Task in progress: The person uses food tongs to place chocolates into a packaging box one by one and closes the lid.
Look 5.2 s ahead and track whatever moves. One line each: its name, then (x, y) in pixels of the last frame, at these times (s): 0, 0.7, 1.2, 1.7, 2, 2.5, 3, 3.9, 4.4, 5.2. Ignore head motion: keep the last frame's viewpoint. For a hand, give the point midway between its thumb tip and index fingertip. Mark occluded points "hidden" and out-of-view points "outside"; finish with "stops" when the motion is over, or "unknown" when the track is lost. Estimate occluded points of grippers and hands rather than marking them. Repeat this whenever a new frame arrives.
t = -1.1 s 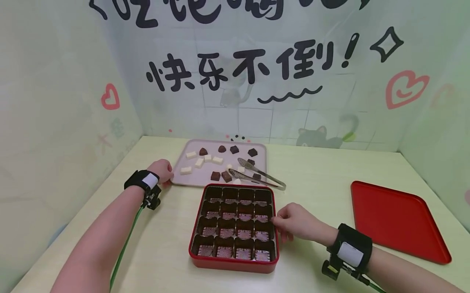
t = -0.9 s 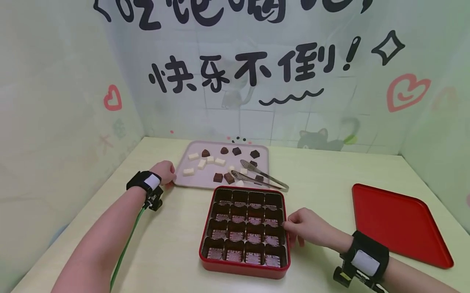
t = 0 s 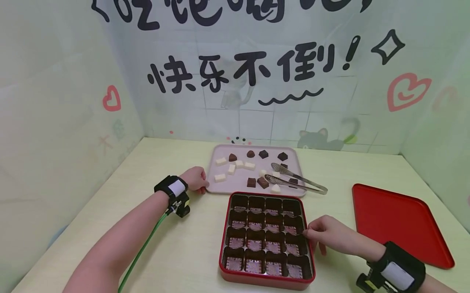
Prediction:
pale pink tray: (255, 171) (273, 174) stops
metal food tongs: (296, 180) (317, 185) (319, 186) (314, 185) (313, 185) (315, 176) (302, 180) (292, 174) (264, 185) (247, 196)
brown square chocolate: (263, 182) (281, 187) (283, 188) (283, 188) (283, 188) (283, 188) (284, 189) (275, 178) (245, 195) hidden
brown square chocolate: (251, 182) (269, 187) stops
brown domed chocolate: (233, 157) (248, 161) stops
brown round chocolate: (250, 154) (266, 157) stops
white rectangular chocolate: (276, 174) (294, 179) (297, 181) (297, 181) (297, 181) (297, 181) (297, 181) (297, 181) hidden hidden
white cone-shaped chocolate: (275, 189) (295, 194) stops
white round chocolate: (263, 173) (280, 178) (283, 178) (283, 178) (283, 178) (283, 178) (283, 178) hidden hidden hidden
left hand: (204, 182) (220, 187) (224, 183) (233, 209) stops
right hand: (298, 235) (302, 239) (305, 228) (311, 188) (310, 190) (313, 181) (304, 182) (295, 174) (270, 185) (251, 184)

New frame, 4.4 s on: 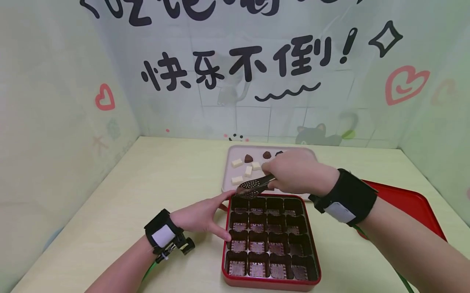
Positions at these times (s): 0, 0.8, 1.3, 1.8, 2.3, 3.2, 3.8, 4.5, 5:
metal food tongs: (262, 182) (245, 194) (254, 187) (263, 179) (292, 174) (287, 175) (280, 181) (260, 199) (257, 206)
brown square chocolate: (243, 194) hidden hidden (240, 209) stops
brown square chocolate: (269, 186) (269, 186) (269, 186) (269, 186) (269, 186) (269, 185) (259, 192) hidden hidden
right hand: (268, 182) (249, 182) (239, 187) (271, 180) (294, 175) (290, 177) (282, 182) (267, 182) (256, 185)

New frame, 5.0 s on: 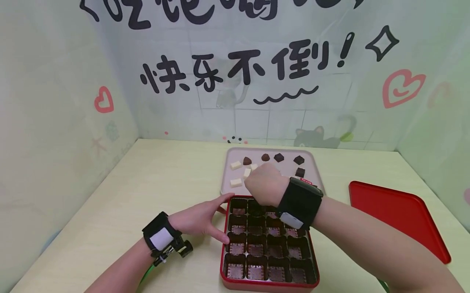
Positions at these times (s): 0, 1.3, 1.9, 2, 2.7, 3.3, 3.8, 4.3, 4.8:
metal food tongs: (256, 208) (261, 155) (257, 157) (256, 157) (271, 149) (290, 182) (285, 199) (275, 206) (276, 202)
brown domed chocolate: (247, 161) (247, 161) (246, 161) (246, 161) (255, 151) (268, 189) (272, 208) (272, 210) (272, 212)
right hand: (255, 188) (263, 157) (260, 158) (260, 158) (275, 155) (293, 185) (292, 198) (278, 189) (280, 184)

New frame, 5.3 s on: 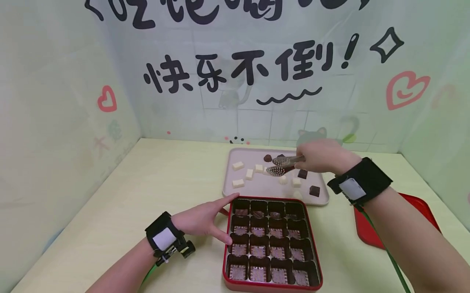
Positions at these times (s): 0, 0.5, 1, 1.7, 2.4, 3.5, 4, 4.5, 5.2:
metal food tongs: (290, 164) (281, 150) (277, 156) (288, 151) (314, 194) (297, 209) (309, 190) (319, 174) (312, 177)
brown round chocolate: (267, 158) (267, 158) (268, 158) (273, 153) (294, 203) hidden hidden (293, 217) (293, 217)
right hand: (295, 166) (284, 153) (280, 159) (294, 158) (316, 197) (296, 191) (313, 186) (323, 175) (314, 175)

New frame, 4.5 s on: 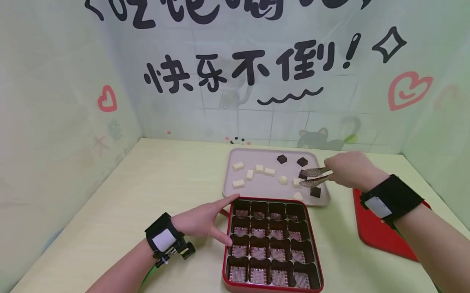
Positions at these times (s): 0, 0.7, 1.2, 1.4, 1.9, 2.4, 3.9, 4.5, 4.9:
metal food tongs: (320, 175) (313, 178) (298, 172) (281, 187) (254, 212) (243, 230) (317, 187) (317, 190) (315, 179)
white rectangular chocolate: (297, 182) (298, 181) (278, 175) (260, 191) (241, 218) hidden (241, 231) stops
white cone-shaped chocolate: (297, 196) (297, 196) (297, 196) (297, 196) (297, 196) (297, 196) (297, 196) (298, 194) (295, 183)
right hand: (324, 176) (315, 176) (303, 174) (289, 187) (265, 206) (248, 214) (319, 187) (319, 191) (318, 181)

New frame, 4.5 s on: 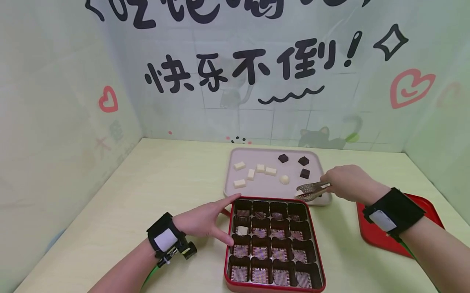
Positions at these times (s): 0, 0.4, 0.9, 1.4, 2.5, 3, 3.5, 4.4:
metal food tongs: (319, 189) (317, 178) (286, 207) (270, 221) (266, 220) (300, 168) (300, 178) (309, 180)
white cone-shaped chocolate: (300, 194) (296, 183) (266, 213) (258, 225) hidden (260, 232) stops
right hand: (320, 191) (319, 180) (298, 205) (285, 213) (274, 207) (305, 173) (303, 179) (313, 185)

